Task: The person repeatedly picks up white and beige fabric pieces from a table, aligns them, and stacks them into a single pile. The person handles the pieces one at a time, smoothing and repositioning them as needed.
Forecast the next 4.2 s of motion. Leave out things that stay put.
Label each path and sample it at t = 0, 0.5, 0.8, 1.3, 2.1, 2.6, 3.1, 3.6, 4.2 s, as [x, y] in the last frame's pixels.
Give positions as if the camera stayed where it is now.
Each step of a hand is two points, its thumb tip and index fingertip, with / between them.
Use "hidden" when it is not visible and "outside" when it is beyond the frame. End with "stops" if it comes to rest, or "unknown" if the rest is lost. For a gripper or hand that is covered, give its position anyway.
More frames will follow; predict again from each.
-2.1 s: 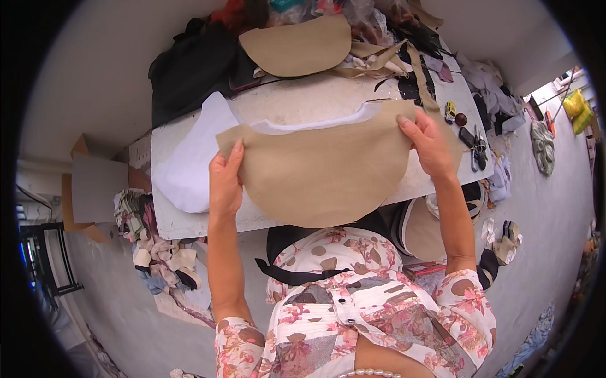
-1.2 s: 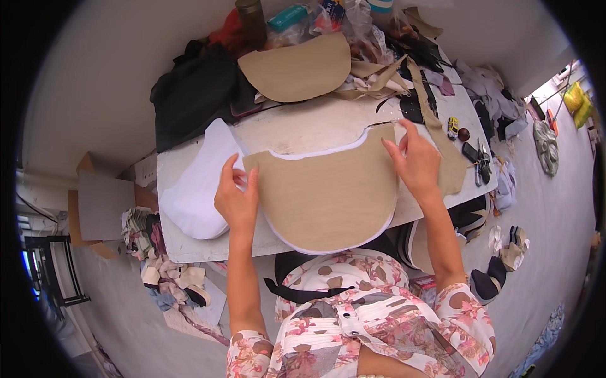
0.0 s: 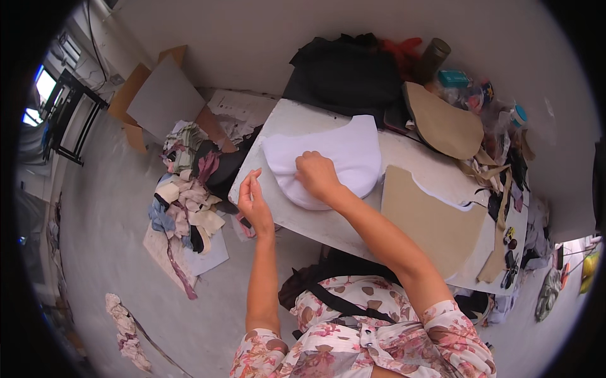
thin white fabric piece: [329, 161] [319, 167] [339, 158] [416, 140] [384, 266] [422, 260] [420, 235] stops
left hand: [252, 180]/[256, 172] [287, 177]/[280, 164] [283, 177]/[275, 161] [306, 125]/[347, 119] [327, 257]/[329, 241] [379, 200]/[376, 204] [378, 177]/[370, 177] [377, 178]/[370, 176] [369, 157]/[360, 140]
right hand: [295, 172]/[301, 170] [327, 148]/[325, 150] [386, 111]/[377, 110] [411, 140]/[408, 127] [441, 257]/[443, 254] [477, 237]/[476, 237] [469, 217]/[472, 217] [467, 215]/[476, 209] [432, 243]/[446, 209]

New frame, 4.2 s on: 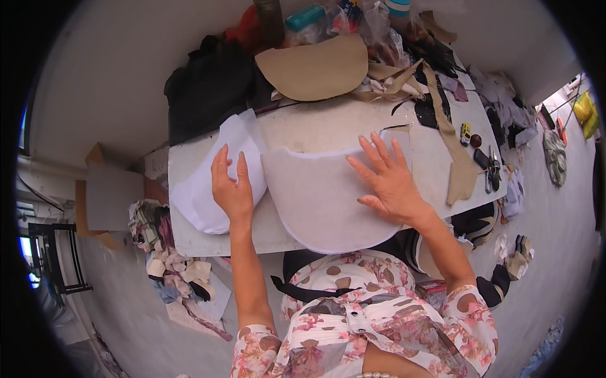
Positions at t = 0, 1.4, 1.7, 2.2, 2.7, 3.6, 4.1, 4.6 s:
beige fabric piece: [314, 71] [316, 71] [310, 76] [300, 99] [333, 170] [343, 196] stops
left hand: [242, 157]/[228, 147] [257, 103]/[265, 102] [263, 81]/[273, 88] [236, 88]/[235, 81] [208, 153]/[220, 141] [276, 164]/[275, 171] stops
right hand: [357, 200]/[351, 158] [298, 78]/[299, 77] [299, 102]/[298, 99] [355, 76]/[351, 64] [443, 111]/[429, 99] [398, 140]/[407, 138] [399, 139]/[411, 131] [349, 250]/[348, 244]

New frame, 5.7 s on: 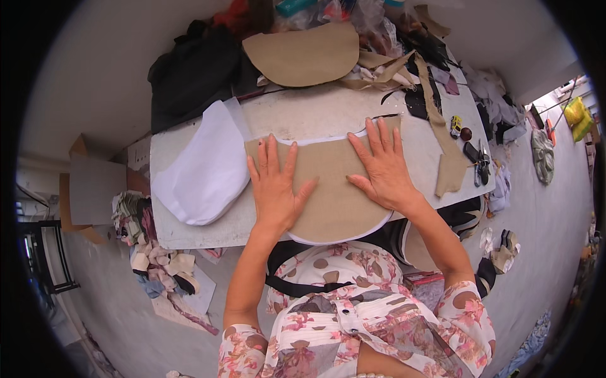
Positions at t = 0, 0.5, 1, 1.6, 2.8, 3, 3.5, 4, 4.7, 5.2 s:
thin white fabric piece: [204, 170] [204, 170] [203, 172] [190, 178] [208, 186] [262, 197] [332, 221] [326, 196] [327, 188] [327, 186]
left hand: [313, 180]/[293, 144] [288, 184]/[267, 157] [184, 212]/[178, 206] [179, 207]/[197, 194] [98, 172]/[121, 168] [129, 204]/[135, 204] [249, 205]/[247, 199] [264, 173]/[263, 173] [252, 159]/[249, 163] [252, 158]/[247, 161]
right hand: [348, 178]/[351, 135] [332, 156]/[328, 127] [208, 207]/[207, 197] [197, 169]/[196, 166] [284, 163]/[280, 148] [376, 184]/[373, 172] [403, 186]/[402, 153] [388, 153]/[394, 124] [390, 139]/[396, 112] [389, 137]/[399, 108]

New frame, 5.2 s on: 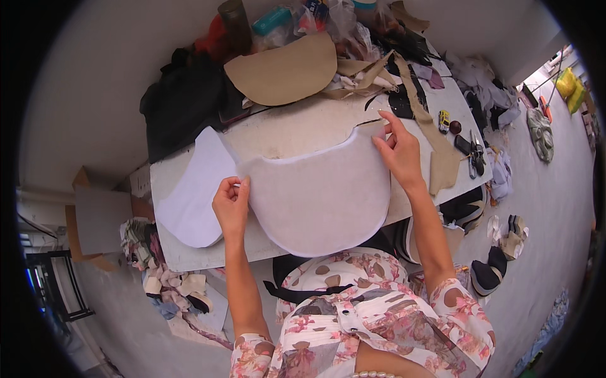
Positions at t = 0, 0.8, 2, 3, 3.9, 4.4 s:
beige fabric piece: [283, 73] [283, 73] [265, 93] [310, 210] [319, 227] [319, 200]
left hand: [246, 180]/[242, 183] [303, 198]/[281, 163] [234, 86]/[230, 78] [215, 190]/[225, 178] [220, 203]/[229, 189] [248, 173]/[249, 178]
right hand: [376, 144]/[382, 114] [332, 153]/[332, 127] [278, 84]/[269, 76] [408, 135]/[394, 130] [417, 154]/[401, 146] [380, 140]/[389, 147]

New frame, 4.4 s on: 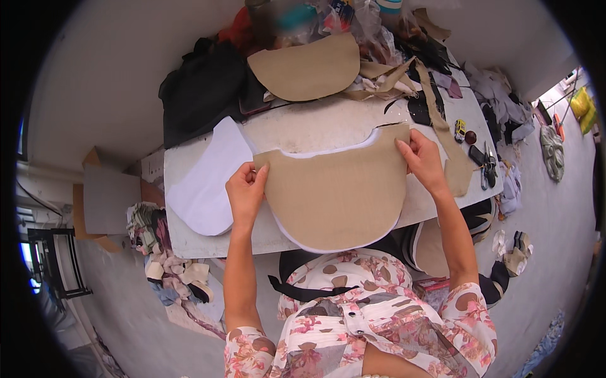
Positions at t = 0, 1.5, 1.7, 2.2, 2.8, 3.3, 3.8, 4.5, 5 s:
beige fabric piece: [334, 197] [275, 218] stops
thin white fabric piece: [206, 184] [206, 184] [206, 184] [220, 182] [219, 181] [242, 88] [238, 192] [287, 272] [337, 209]
left hand: [265, 165]/[265, 170] [281, 201]/[264, 177] [198, 230]/[196, 219] [183, 220]/[179, 212] [194, 207]/[187, 204] [201, 210]/[189, 204] [172, 208]/[194, 165] [209, 276]/[201, 273] [258, 179]/[261, 180]
right hand: [397, 142]/[405, 150] [318, 167]/[314, 148] [214, 214]/[214, 204] [214, 201]/[216, 199] [213, 198]/[214, 197] [249, 59]/[235, 69] [255, 205]/[251, 201] [398, 232]/[401, 222] [405, 160]/[407, 160]

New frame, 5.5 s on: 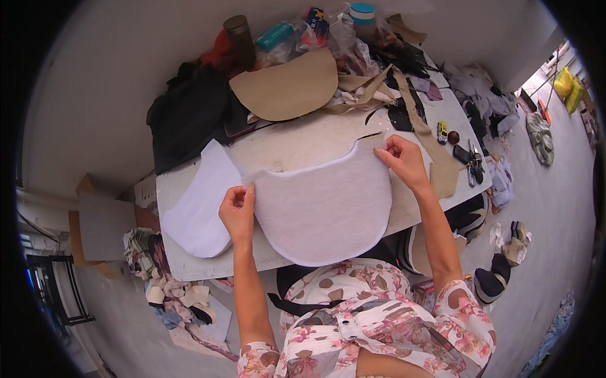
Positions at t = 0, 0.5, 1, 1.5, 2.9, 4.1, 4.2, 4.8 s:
beige fabric piece: [286, 88] [286, 88] [286, 88] [285, 88] [314, 216] [320, 211] stops
left hand: [251, 186]/[248, 193] [300, 211]/[283, 180] [268, 201]/[250, 175] [234, 127]/[247, 128] [210, 200]/[220, 191] [251, 189]/[231, 176] [281, 200]/[255, 174] [297, 214]/[271, 185]
right hand: [377, 152]/[385, 154] [349, 194]/[345, 157] [299, 124]/[302, 108] [270, 98]/[270, 96] [410, 136]/[393, 137] [371, 158]/[382, 133] [359, 177]/[363, 137] [339, 173]/[332, 143]

